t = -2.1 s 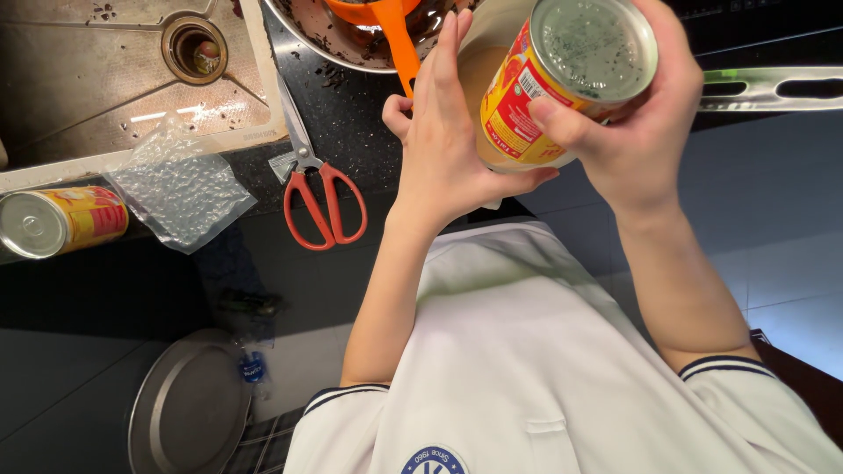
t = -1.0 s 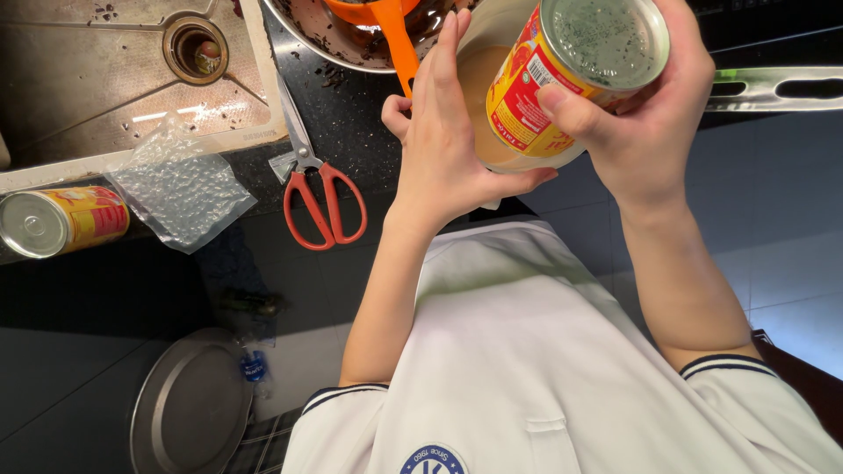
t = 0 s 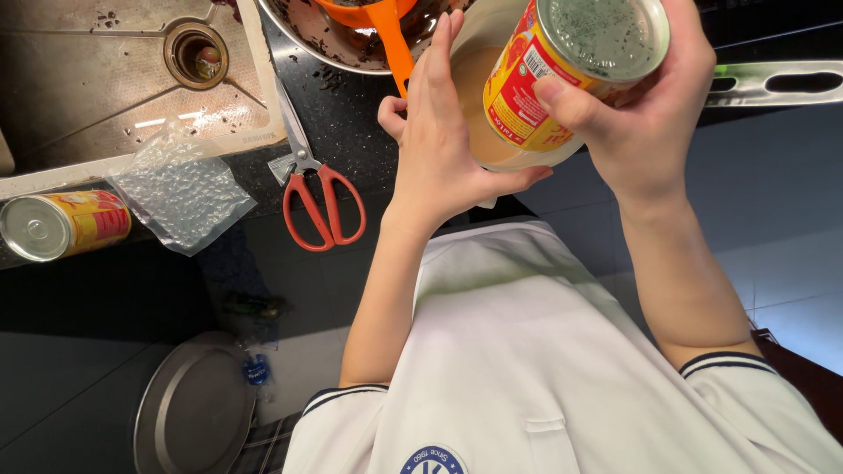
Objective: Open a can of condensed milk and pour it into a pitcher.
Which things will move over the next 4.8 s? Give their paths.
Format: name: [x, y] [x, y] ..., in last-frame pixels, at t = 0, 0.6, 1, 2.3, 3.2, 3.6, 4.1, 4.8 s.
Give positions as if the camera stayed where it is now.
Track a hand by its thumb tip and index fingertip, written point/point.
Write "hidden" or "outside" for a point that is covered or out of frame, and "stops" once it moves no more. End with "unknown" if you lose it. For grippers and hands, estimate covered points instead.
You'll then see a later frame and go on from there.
yellow and red condensed milk can: [572, 70] [564, 68] [563, 67] [551, 63] [487, 48] [485, 48] [494, 46] [513, 37]
left hand: [547, 174]/[439, 21] [546, 177]/[440, 18] [549, 175]/[439, 25] [572, 133]/[520, 15] [512, 33]/[463, 21] [505, 34]/[461, 20] [524, 31]/[475, 10] [553, 11]/[500, 17]
right hand: [552, 80]/[600, 8] [543, 77]/[590, 12] [539, 77]/[587, 11] [537, 195]/outside [646, 202]/[636, 186] [635, 202]/[625, 191] [635, 206]/[626, 196] outside/[757, 2]

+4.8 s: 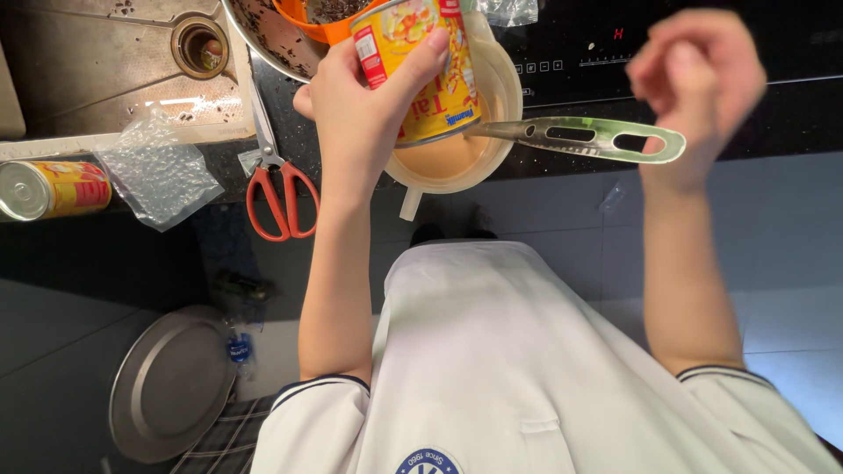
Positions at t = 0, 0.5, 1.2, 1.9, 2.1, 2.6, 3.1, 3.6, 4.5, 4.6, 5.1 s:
yellow and red condensed milk can: [419, 68] [424, 65] [437, 55] [453, 49] [454, 48] [455, 42] [456, 40] [457, 46] [459, 47] [458, 49] [457, 55]
left hand: [440, 51]/[418, 48] [453, 39]/[425, 40] [443, 27]/[424, 45] [374, 35]/outside [373, 38]/[357, 3] [367, 44]/outside [369, 48]/outside [372, 49]/outside [374, 53]/[347, 3] [374, 54]/[347, 4] [378, 58]/[356, 14]
right hand: [687, 50]/[662, 57] [497, 136]/[482, 17] [477, 116]/[468, 6] [497, 67]/[494, 1] [497, 56]/[489, 4] [505, 19]/[496, 31] [500, 11]/[481, 15] [502, 28]/[491, 10] [503, 29]/[486, 12] [499, 39]/[484, 16] [503, 42]/[487, 26]

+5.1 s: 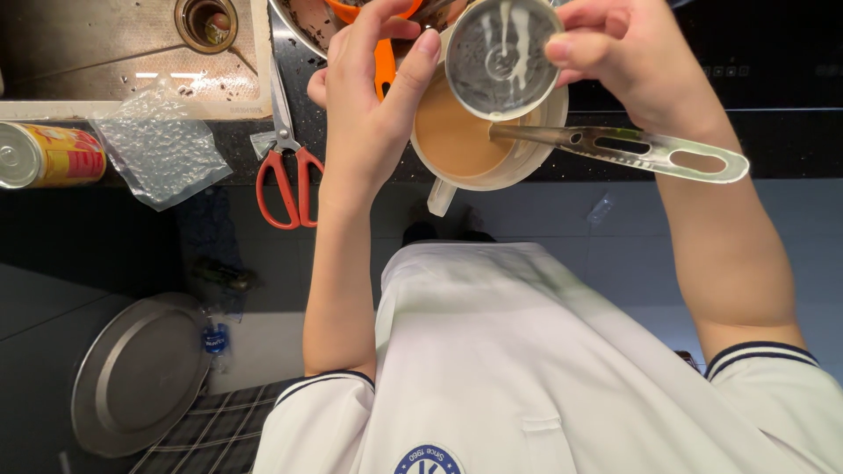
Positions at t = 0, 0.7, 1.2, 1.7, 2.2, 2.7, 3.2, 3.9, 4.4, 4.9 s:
yellow and red condensed milk can: [504, 55] [642, 29] [801, 132] [725, 174] [575, 253] [341, 293] [181, 322] outside outside outside
left hand: [434, 51]/[411, 3] [429, 89]/[409, 29] [633, 219]/[627, 135] [675, 329]/[697, 301] [588, 338]/[573, 293] [346, 401]/[223, 340] [204, 436]/[102, 395] outside outside outside
right hand: [556, 47]/[536, 30] [772, 7]/outside outside/[788, 125] [788, 192]/[722, 163] [617, 238]/[576, 235] [371, 265]/[367, 278] [197, 296]/[209, 306] outside outside outside

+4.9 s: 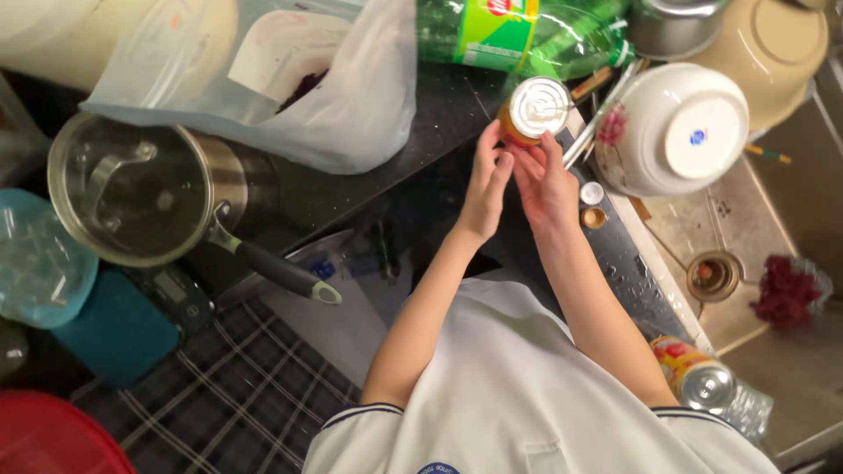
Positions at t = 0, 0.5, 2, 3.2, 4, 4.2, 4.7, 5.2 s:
glass pot lid with metal rim: [129, 188] [129, 188] [134, 194] [125, 184] [167, 172] [174, 169] [158, 179] [103, 209]
steel saucepan with black handle: [148, 191] [148, 191] [156, 193] [141, 196] [129, 201] stops
left hand: [505, 156]/[498, 119] [331, 269]/[317, 260] [217, 321]/[233, 320] [218, 323]/[233, 323] [201, 349]/[185, 334] [198, 353]/[181, 340] [196, 358]/[182, 344] [196, 361]/[178, 345]
right hand: [551, 136]/[529, 136] [441, 205]/[423, 222] [137, 166]/[140, 162] [100, 124]/[115, 137] [159, 131]/[171, 129] [167, 133]/[179, 128] [154, 131]/[160, 127] [117, 156]/[103, 151]

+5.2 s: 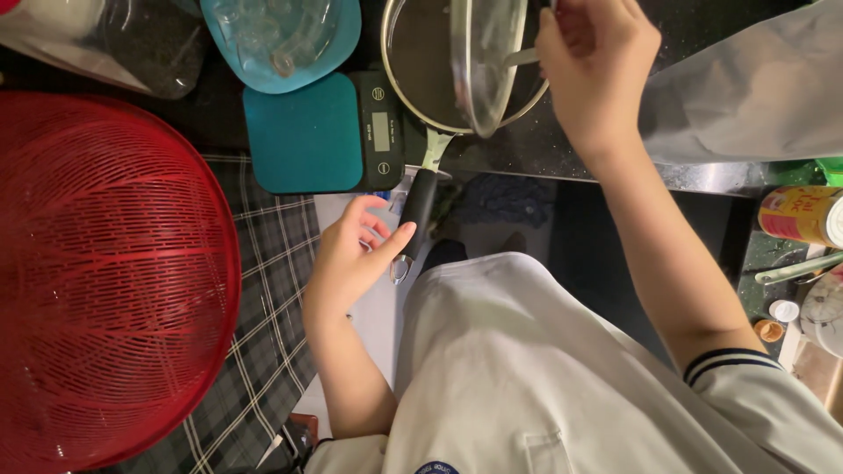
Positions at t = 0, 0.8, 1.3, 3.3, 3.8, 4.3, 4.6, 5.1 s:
glass pot lid with metal rim: [490, 55] [551, 80] [648, 222] [696, 196] [697, 142] [656, 85] [654, 67] [649, 72]
translucent plastic bag: [751, 95] [751, 95] hidden hidden hidden outside stops
left hand: [411, 231]/[385, 204] [391, 250]/[375, 211] [401, 304]/[393, 264] unknown
right hand: [553, 21]/[558, 10] [577, 65]/[577, 63] [649, 212]/[646, 218] [694, 218]/[689, 217] [702, 164]/[687, 163] [657, 109]/[643, 113] [651, 88]/[637, 95] [645, 95]/[631, 108]

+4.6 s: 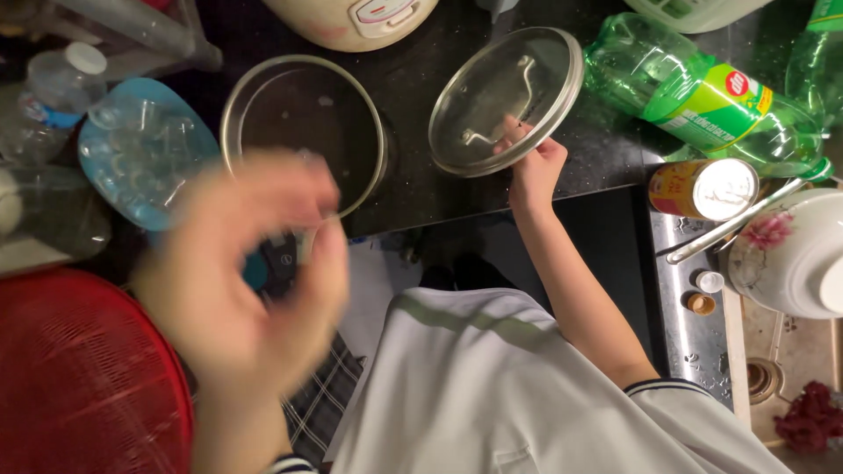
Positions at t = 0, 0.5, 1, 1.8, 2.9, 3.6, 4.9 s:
glass pot lid with metal rim: [506, 101] [505, 105] [497, 112] [507, 108] [536, 84] [530, 75] [534, 67]
left hand: [332, 229]/[302, 197] [298, 319]/[297, 315] [490, 256]/[485, 256] [715, 112]/[743, 71] [677, 111]/[702, 73] stops
right hand: [510, 121]/[503, 128] [509, 126]/[503, 140] [499, 139]/[496, 141] [518, 126]/[510, 141] [548, 103]/[529, 107] [542, 110]/[527, 111] [539, 129]/[532, 101]

